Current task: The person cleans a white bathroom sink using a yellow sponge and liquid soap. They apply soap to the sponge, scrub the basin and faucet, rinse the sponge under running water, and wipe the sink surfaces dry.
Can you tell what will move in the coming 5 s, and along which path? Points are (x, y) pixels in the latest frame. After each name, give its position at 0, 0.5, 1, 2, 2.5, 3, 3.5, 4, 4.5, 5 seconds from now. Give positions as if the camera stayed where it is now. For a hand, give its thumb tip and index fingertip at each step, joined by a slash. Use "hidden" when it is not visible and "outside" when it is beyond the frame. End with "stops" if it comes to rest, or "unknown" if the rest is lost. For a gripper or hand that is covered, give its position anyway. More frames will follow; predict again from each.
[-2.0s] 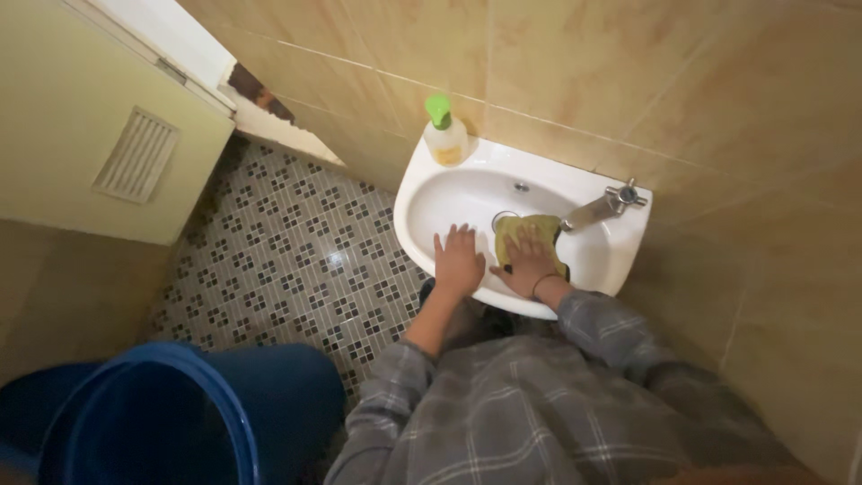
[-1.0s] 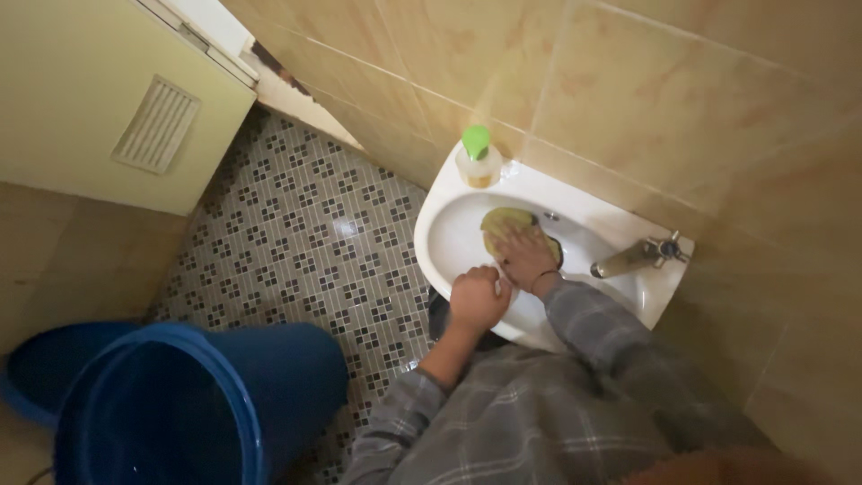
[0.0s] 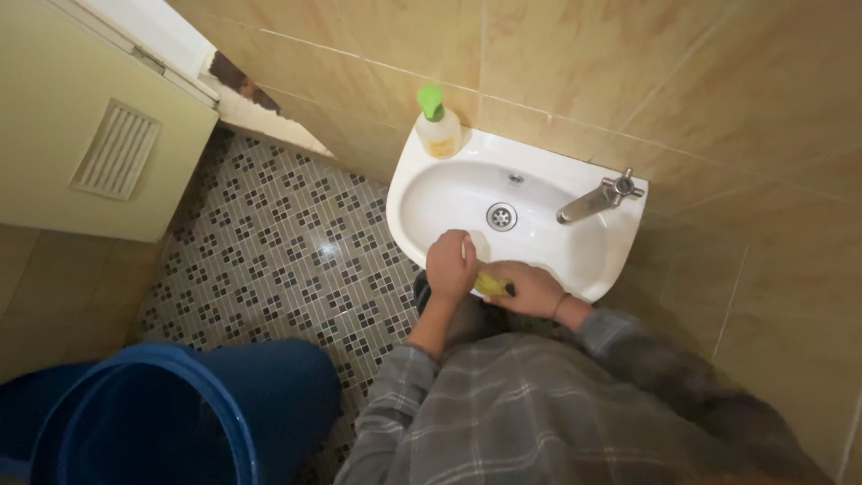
yellow and black cleaning cloth: (494, 284) (529, 237) (541, 219) (442, 192) (535, 224) (500, 277) (587, 258) (612, 226) (526, 281) (546, 239)
left hand: (470, 240)/(466, 239) (473, 235)/(465, 230) (470, 235)/(465, 241) (471, 246)/(463, 253) (469, 243)/(462, 252) (476, 244)/(464, 246) (489, 260)/(464, 253) (486, 262)/(464, 256) (481, 262)/(463, 257) (489, 260)/(469, 258)
right hand: (489, 302)/(486, 269) (550, 220)/(536, 218) (567, 206)/(574, 208) (430, 203)/(439, 177) (523, 231)/(512, 221) (512, 304)/(484, 283) (580, 300)/(569, 267) (591, 261)/(584, 227) (526, 299)/(517, 284) (557, 237)/(551, 222)

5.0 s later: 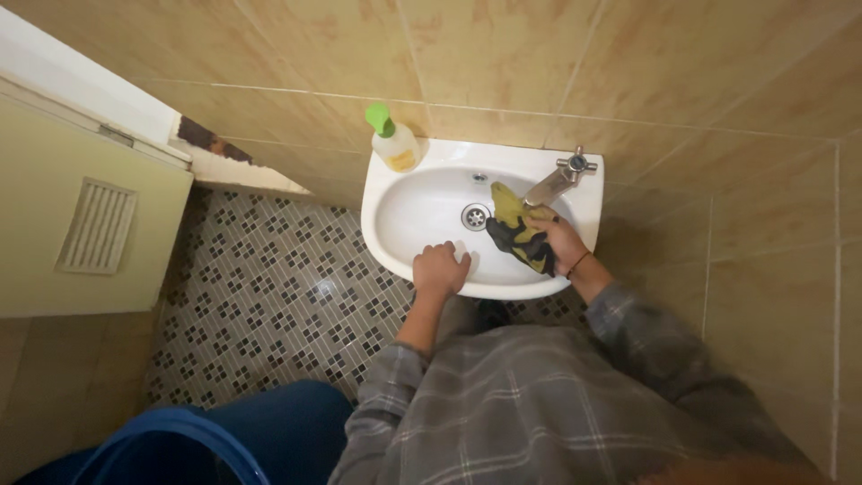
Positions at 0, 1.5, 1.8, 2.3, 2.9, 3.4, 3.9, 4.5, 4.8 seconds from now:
yellow and black cleaning cloth: (520, 226) (515, 219) (509, 220) (510, 207) (483, 272) (564, 225) (479, 273) (523, 222) (469, 230)
left hand: (468, 256)/(451, 258) (462, 253)/(450, 250) (464, 254)/(451, 250) (462, 251)/(450, 249) (460, 249)/(450, 254) (455, 247)/(449, 253) (458, 234)/(444, 246) stops
right hand: (529, 222)/(522, 209) (524, 236)/(527, 200) (522, 240)/(522, 200) (520, 225)/(527, 201) (490, 279)/(467, 271) (543, 240)/(538, 231) (481, 278)/(462, 266) (518, 246)/(510, 223) (479, 252)/(462, 231)

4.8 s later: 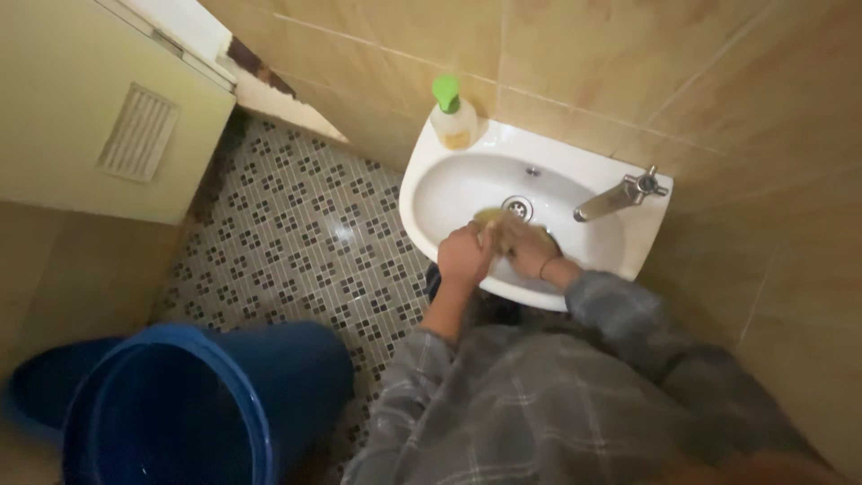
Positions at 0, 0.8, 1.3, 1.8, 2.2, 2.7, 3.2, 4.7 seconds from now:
yellow and black cleaning cloth: (504, 226) (608, 254) (553, 236) (569, 244) (476, 203) (490, 208) (579, 255) (546, 273)
right hand: (509, 251)/(496, 226) (628, 257)/(637, 234) (535, 265)/(534, 233) (553, 274)/(556, 250) (475, 234)/(464, 208) (463, 238)/(450, 208) (537, 273)/(545, 248) (526, 291)/(529, 262)

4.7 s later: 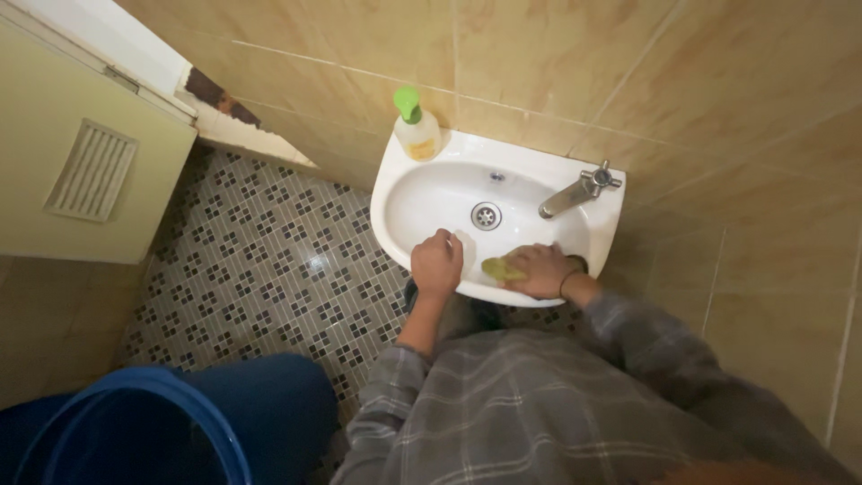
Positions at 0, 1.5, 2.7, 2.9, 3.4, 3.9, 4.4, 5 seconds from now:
yellow and black cleaning cloth: (520, 269) (534, 254) (527, 219) (537, 256) (533, 251) (497, 209) (532, 262) (482, 218)
left hand: (455, 236)/(450, 243) (456, 236)/(440, 202) (451, 239)/(432, 202) (452, 240)/(431, 199) (450, 239)/(427, 198) (449, 238)/(428, 203) (450, 237)/(429, 204) (448, 236)/(435, 213)
right hand: (503, 289)/(503, 262) (528, 268)/(514, 249) (522, 232)/(514, 205) (527, 267)/(529, 263) (510, 267)/(510, 262) (482, 218)/(477, 205) (510, 253)/(510, 250) (470, 225)/(473, 220)

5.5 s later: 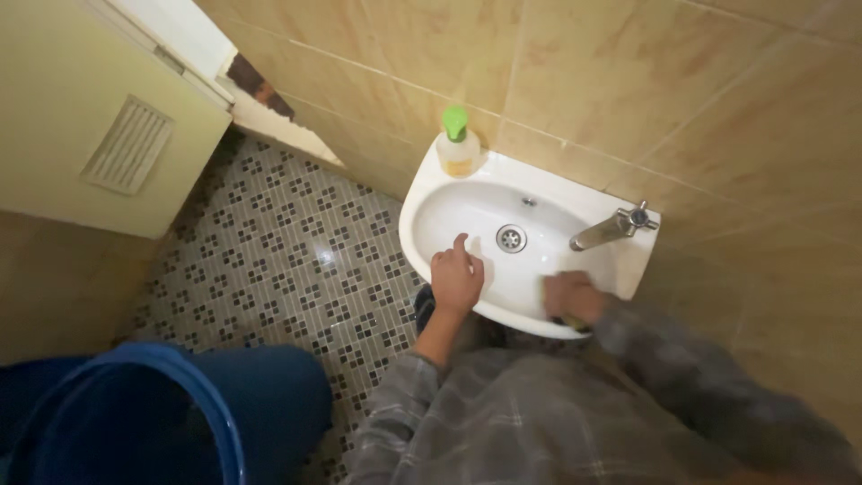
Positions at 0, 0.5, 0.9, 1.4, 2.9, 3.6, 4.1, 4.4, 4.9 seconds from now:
yellow and black cleaning cloth: (559, 299) (517, 240) (503, 286) (534, 254) (502, 292) (552, 277) (562, 273) (544, 248) (555, 251)
left hand: (473, 258)/(465, 235) (475, 256)/(469, 243) (477, 257)/(472, 254) stops
right hand: (538, 294)/(544, 291) (512, 245)/(516, 243) (487, 275)/(490, 264) (523, 256)/(528, 241) (496, 304)/(492, 270) (540, 297)/(541, 277) (562, 295)/(553, 280) (536, 277)/(539, 247) (538, 279)/(553, 249)

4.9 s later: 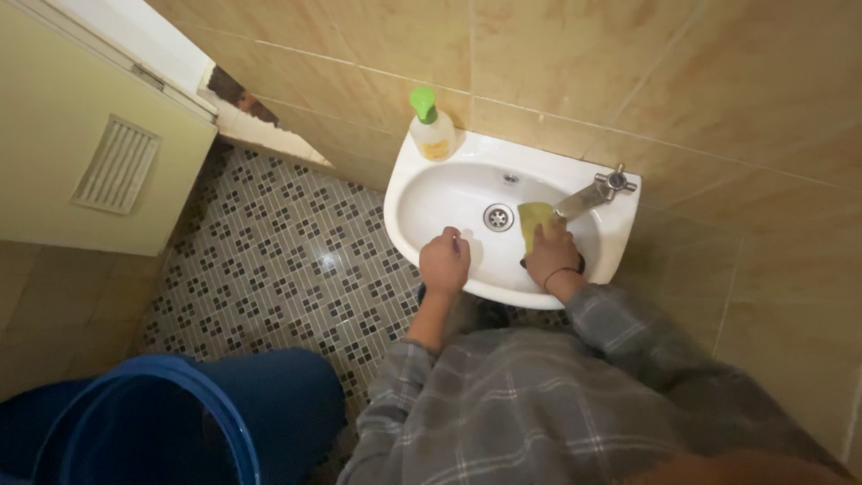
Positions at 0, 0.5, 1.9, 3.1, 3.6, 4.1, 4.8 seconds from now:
yellow and black cleaning cloth: (541, 226) (546, 241) (533, 222) (518, 218) (493, 264) (533, 225) (536, 235)
right hand: (527, 255)/(539, 225) (540, 268)/(544, 242) (529, 246)/(530, 212) (515, 239)/(514, 210) (491, 273)/(496, 252) (527, 242)/(532, 211) (519, 252)/(548, 221)

